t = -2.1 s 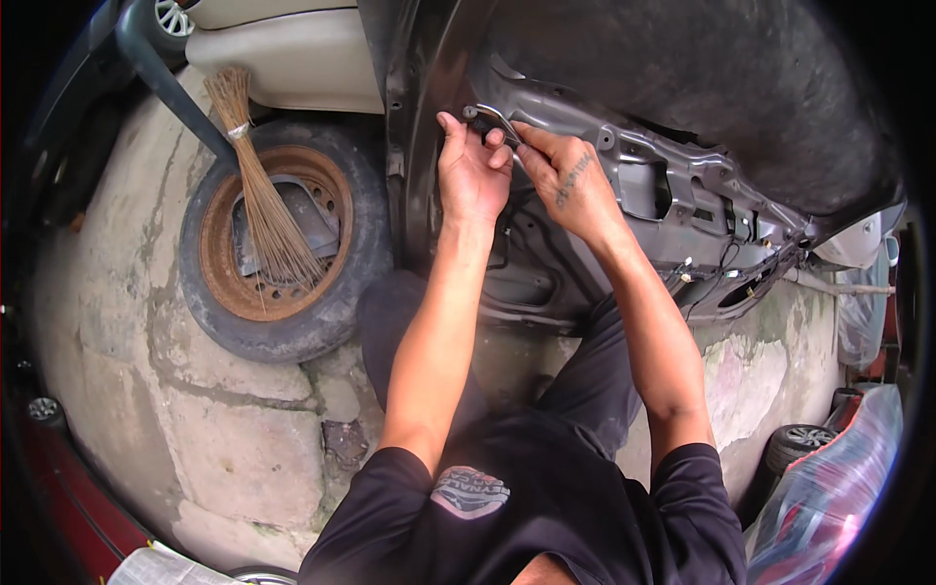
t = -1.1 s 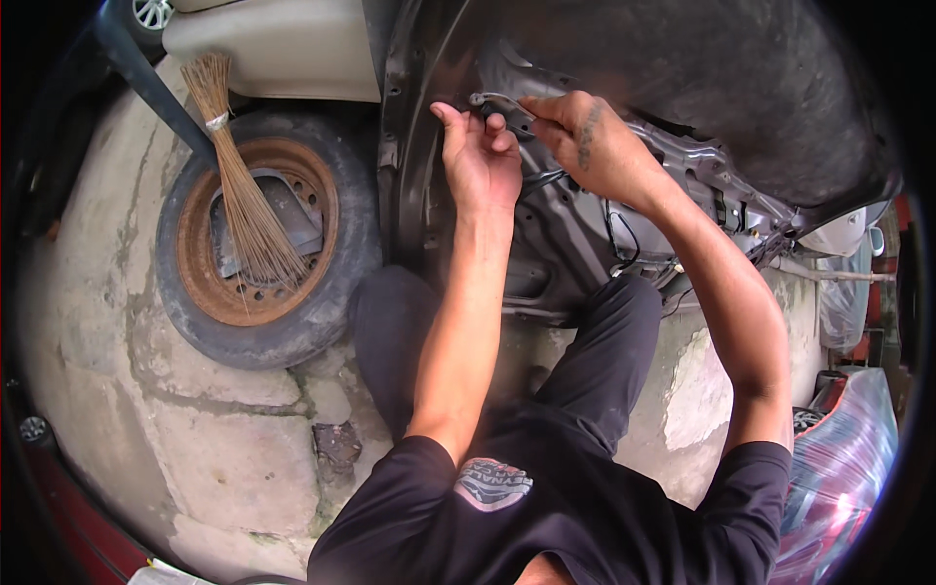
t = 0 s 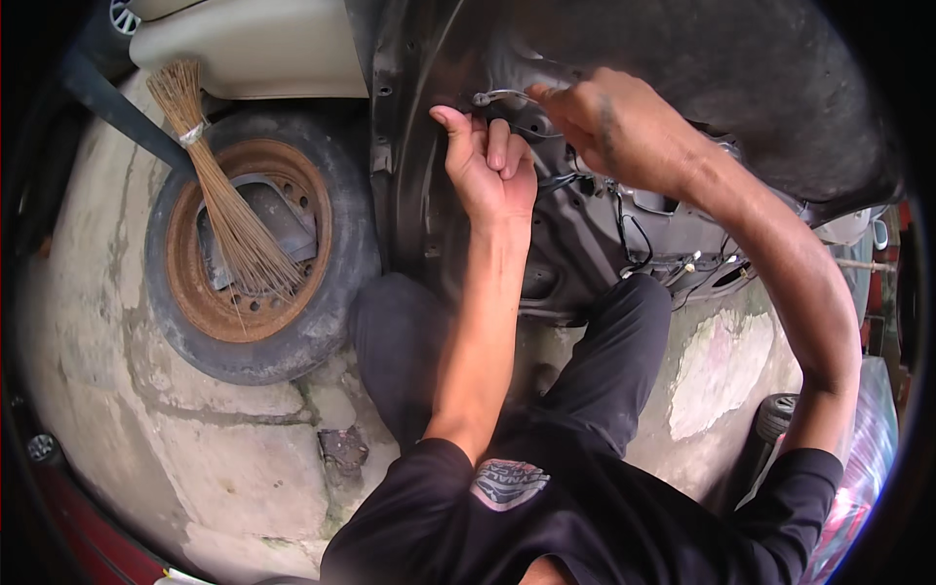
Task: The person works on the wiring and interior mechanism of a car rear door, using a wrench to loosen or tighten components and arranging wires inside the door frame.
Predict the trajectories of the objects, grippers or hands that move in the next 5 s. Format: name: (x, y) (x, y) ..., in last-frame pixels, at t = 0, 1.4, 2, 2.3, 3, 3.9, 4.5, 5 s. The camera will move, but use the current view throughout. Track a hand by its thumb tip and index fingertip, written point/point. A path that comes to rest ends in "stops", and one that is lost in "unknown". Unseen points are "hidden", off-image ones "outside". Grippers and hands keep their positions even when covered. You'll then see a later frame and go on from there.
bent silver socket wrench: (524, 97) (523, 111) (518, 123) (517, 123) (510, 130) (492, 74) (487, 90) (501, 80)
left hand: (424, 114)/(476, 104) (428, 112)/(477, 107) (426, 117)/(483, 115) (427, 119)/(484, 116) (447, 120)/(496, 107) (488, 99)/(493, 110) (496, 101)/(505, 108) (486, 105)/(499, 110)
right hand: (572, 123)/(563, 115) (549, 132)/(534, 108) (541, 153)/(532, 125) (534, 153)/(526, 128) (517, 145)/(498, 128) (540, 88)/(536, 92) (504, 95)/(505, 98) (538, 80)/(529, 80)

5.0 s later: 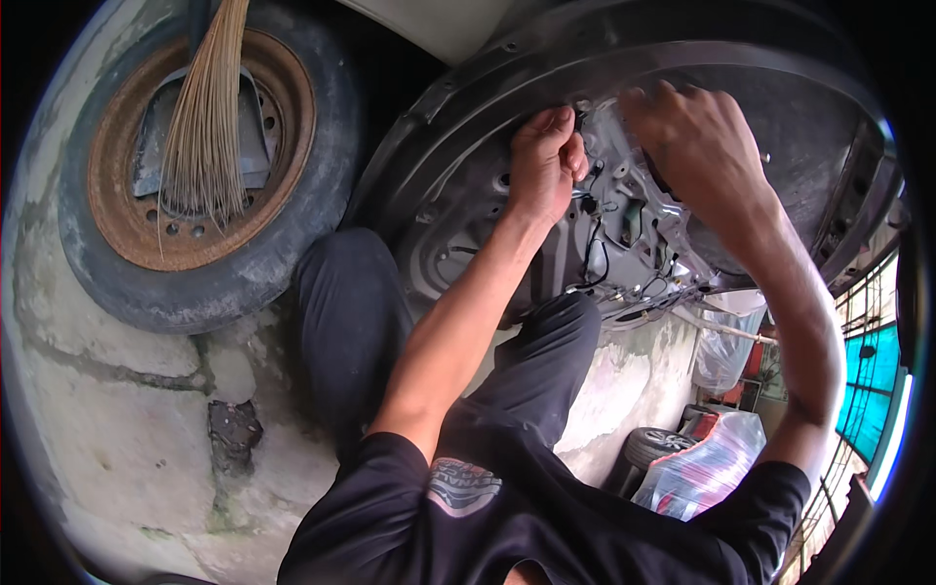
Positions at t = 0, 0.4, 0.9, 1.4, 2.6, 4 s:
bent silver socket wrench: (611, 102) (590, 144) (571, 139) (572, 136) (547, 132) (554, 132)
left hand: (565, 109)/(570, 118) (562, 121)/(566, 116) (537, 108)/(547, 109) (535, 111)/(558, 116) (525, 118)/(546, 113) (531, 108)/(566, 115)
right hand: (642, 120)/(633, 116) (602, 168)/(601, 156) (579, 156)/(571, 148) (579, 156)/(573, 155) (548, 148)/(547, 130) (557, 144)/(552, 134)

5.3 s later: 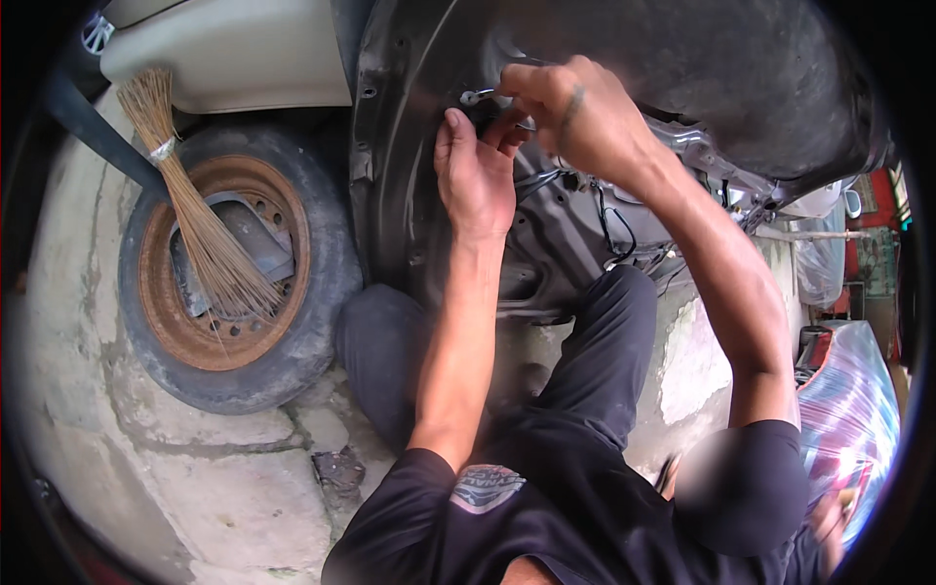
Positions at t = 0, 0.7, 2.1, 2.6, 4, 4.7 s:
left hand: (447, 112)/(481, 96) (431, 114)/(468, 91) (405, 110)/(445, 105) (396, 103)/(424, 85) (418, 109)/(459, 102) (470, 100)/(484, 125)
right hand: (528, 118)/(525, 100) (526, 115)/(512, 98) (476, 95)/(477, 88) (443, 93)/(423, 90) (517, 115)/(524, 100) (513, 77)/(519, 64)

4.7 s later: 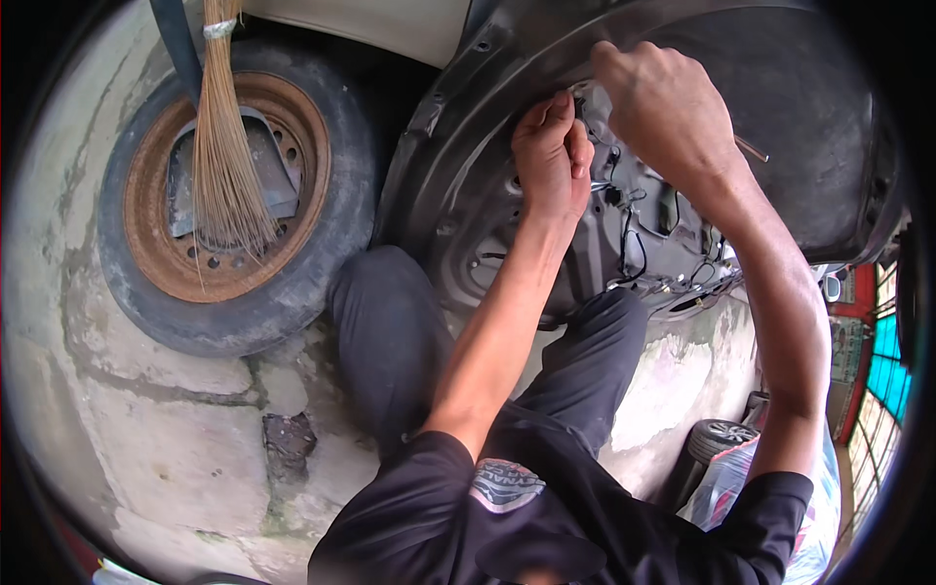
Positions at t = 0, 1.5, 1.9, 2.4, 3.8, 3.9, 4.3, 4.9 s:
bent silver socket wrench: (597, 82) (569, 114) (547, 112) (518, 117) (494, 107) stops
left hand: (562, 93)/(566, 120) (511, 96)/(543, 95) (509, 109)/(533, 98) (500, 174)/(502, 171) (462, 145)/(463, 156) (464, 146)/(463, 156) (464, 140)/(455, 142) (466, 133)/(460, 143)
right hand: (614, 88)/(623, 79) (581, 132)/(576, 130) (553, 122)/(548, 125) (527, 115)/(522, 123) (533, 119)/(533, 89) (520, 124)/(522, 89) (518, 126)/(521, 91) (525, 120)/(529, 89)

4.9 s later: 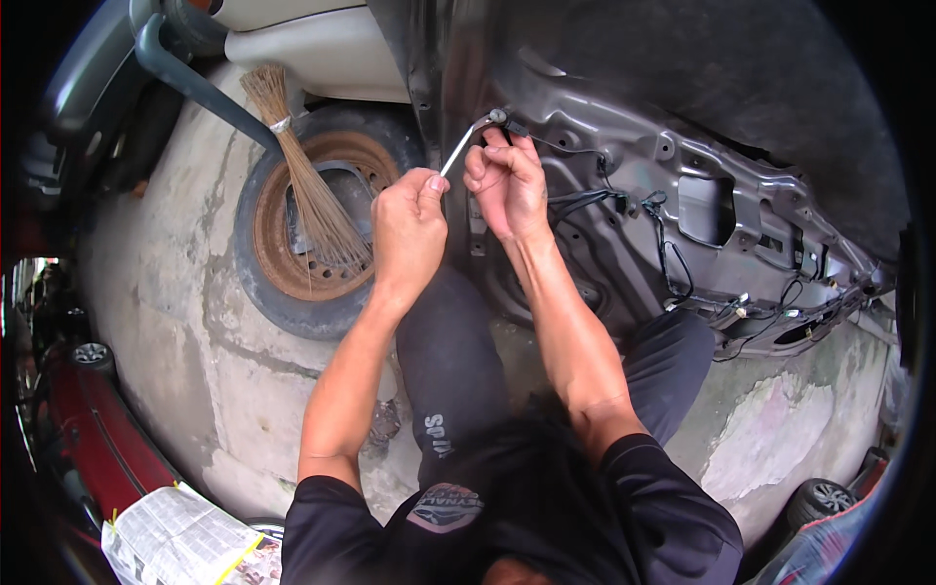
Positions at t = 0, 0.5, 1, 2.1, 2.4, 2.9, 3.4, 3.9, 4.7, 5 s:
bent silver socket wrench: (461, 145) (462, 145) (455, 143) (458, 142) (456, 138) (444, 133) (444, 127) stops
left hand: (432, 176)/(438, 183) (434, 178)/(441, 181) (432, 174)/(438, 178) (433, 175)/(445, 182) (430, 168)/(441, 177) (421, 156)/(418, 166) (420, 149)/(417, 151) (409, 146)/(406, 148) (409, 146)/(403, 146) (400, 153)/(404, 144)
right hand: (493, 150)/(492, 120) (514, 132)/(492, 126) (518, 123)/(496, 126) (511, 124)/(495, 126) (514, 123)/(497, 126) (506, 122)/(491, 125) stops

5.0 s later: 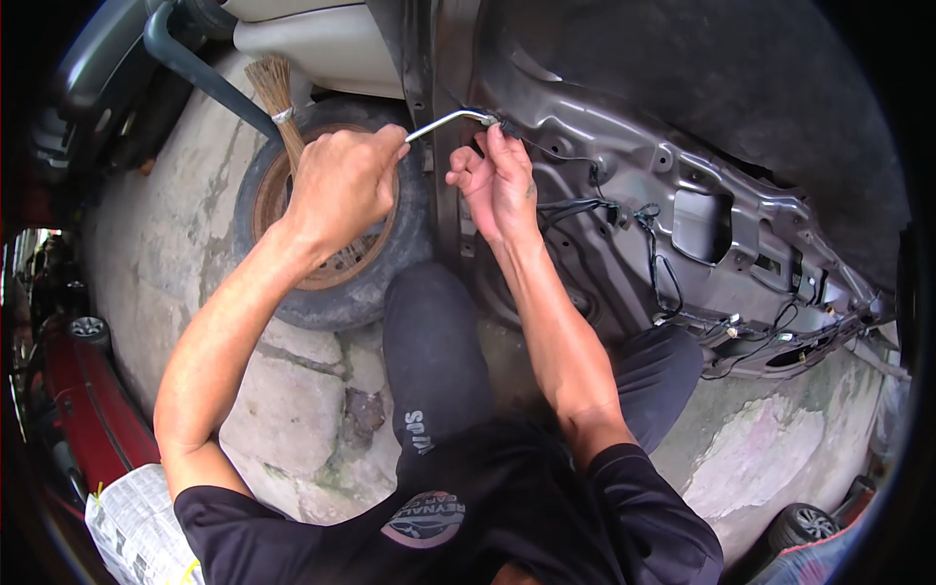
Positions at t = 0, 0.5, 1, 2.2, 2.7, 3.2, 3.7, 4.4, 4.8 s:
bent silver socket wrench: (433, 126) (438, 131) (478, 159) (526, 141) stops
left hand: (392, 152)/(396, 144) (405, 163)/(410, 147) (457, 205)/(464, 199) (485, 117)/(484, 114) (477, 121)/(476, 115) stops
right hand: (500, 128)/(480, 130) (507, 130)/(488, 133) (487, 180)/(475, 165) (543, 171)/(541, 157) (538, 169)/(540, 158) (546, 187)/(549, 165) (540, 168)/(538, 155) (557, 180)/(562, 169) (553, 175)/(554, 167)

